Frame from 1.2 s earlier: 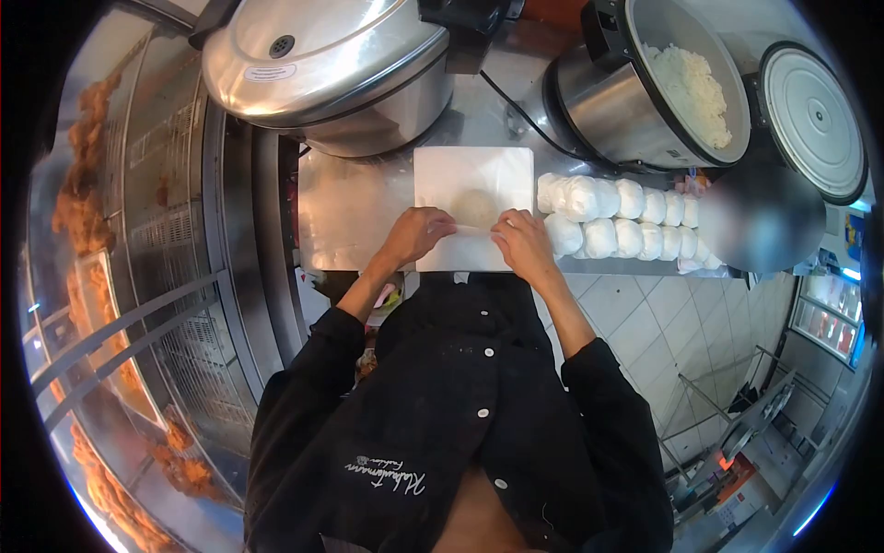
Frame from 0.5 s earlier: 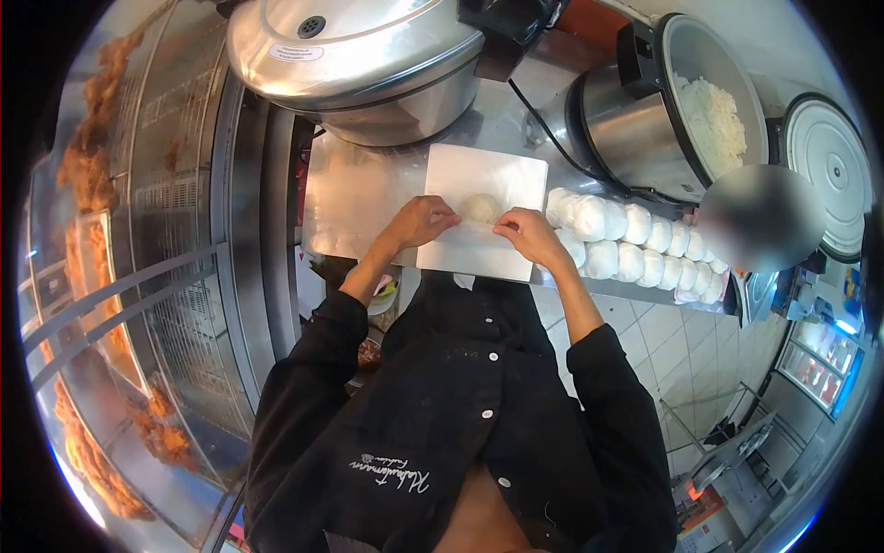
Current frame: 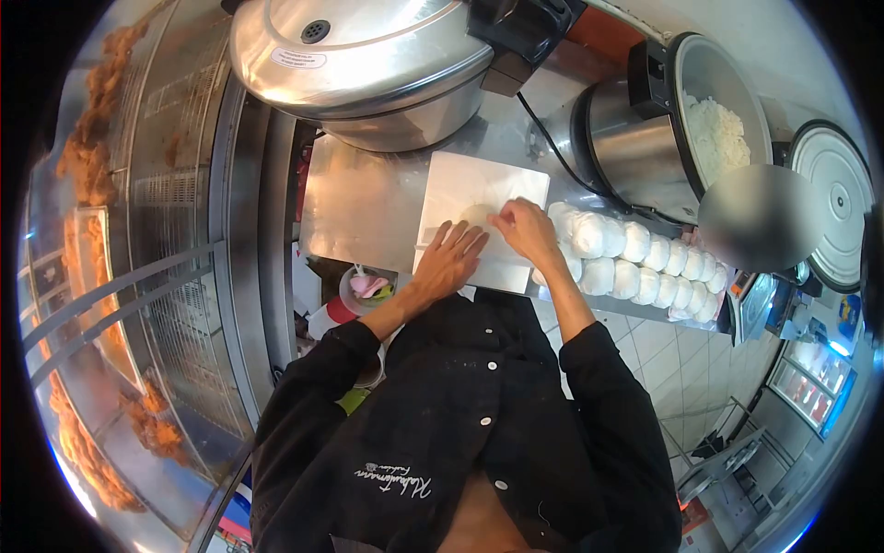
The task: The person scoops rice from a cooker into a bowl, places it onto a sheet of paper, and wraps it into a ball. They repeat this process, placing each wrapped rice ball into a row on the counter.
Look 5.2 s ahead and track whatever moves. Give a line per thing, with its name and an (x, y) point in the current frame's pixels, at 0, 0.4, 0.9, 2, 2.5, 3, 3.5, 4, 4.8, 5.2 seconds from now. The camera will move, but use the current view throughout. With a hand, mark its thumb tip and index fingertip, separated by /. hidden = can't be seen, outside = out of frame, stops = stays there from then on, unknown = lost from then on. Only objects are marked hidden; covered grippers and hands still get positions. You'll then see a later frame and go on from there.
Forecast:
left hand: (475, 260)/(487, 235) (480, 263)/(486, 229) (482, 260)/(486, 230) (416, 188)/(422, 162) (411, 207)/(424, 187) (463, 233)/(474, 226) (458, 242)/(468, 227) (451, 223)/(449, 205) (448, 245)/(459, 226) (452, 252)/(458, 227)
right hand: (495, 216)/(504, 210) (497, 195)/(498, 178) (499, 200)/(499, 182) (501, 239)/(496, 234) (502, 245)/(497, 237) (536, 237)/(534, 226) (498, 264)/(497, 250) (510, 238)/(515, 233) (502, 242)/(506, 236) (481, 203)/(507, 205)

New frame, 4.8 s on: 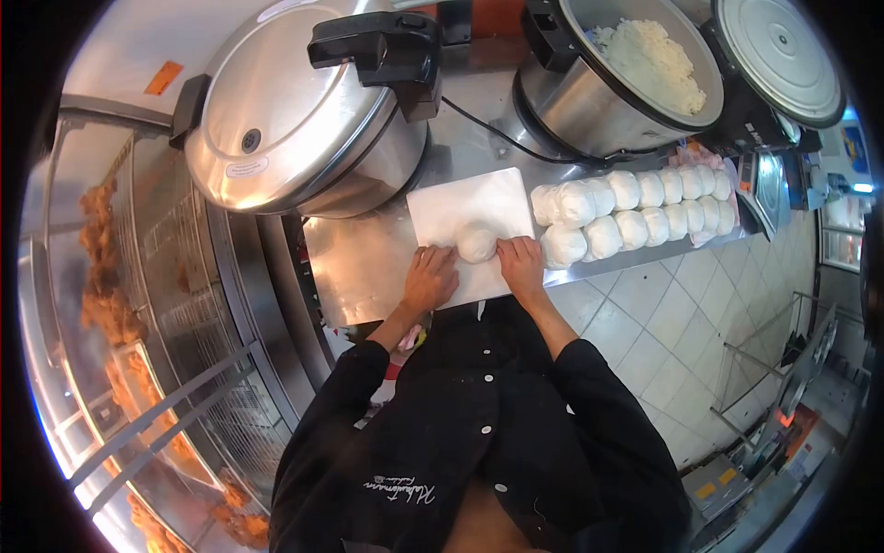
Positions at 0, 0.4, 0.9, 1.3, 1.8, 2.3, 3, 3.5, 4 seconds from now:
rice ball in white paper wrapper: (477, 243) (474, 238) (483, 243) (549, 273) (595, 252) (585, 243) stops
left hand: (454, 270)/(455, 249) (460, 276)/(455, 250) (439, 249)/(450, 226) (540, 275)/(534, 246) (582, 219)/(601, 196) (575, 220)/(590, 190) (584, 226)/(600, 192) (584, 204)/(589, 165) (499, 166)/(500, 156)
right hand: (501, 247)/(501, 240) (466, 220)/(491, 212) (469, 238)/(511, 215) (562, 263)/(566, 243) (611, 225)/(618, 236) (601, 216)/(607, 227) (582, 252)/(604, 232) (745, 189)/(781, 194) unknown

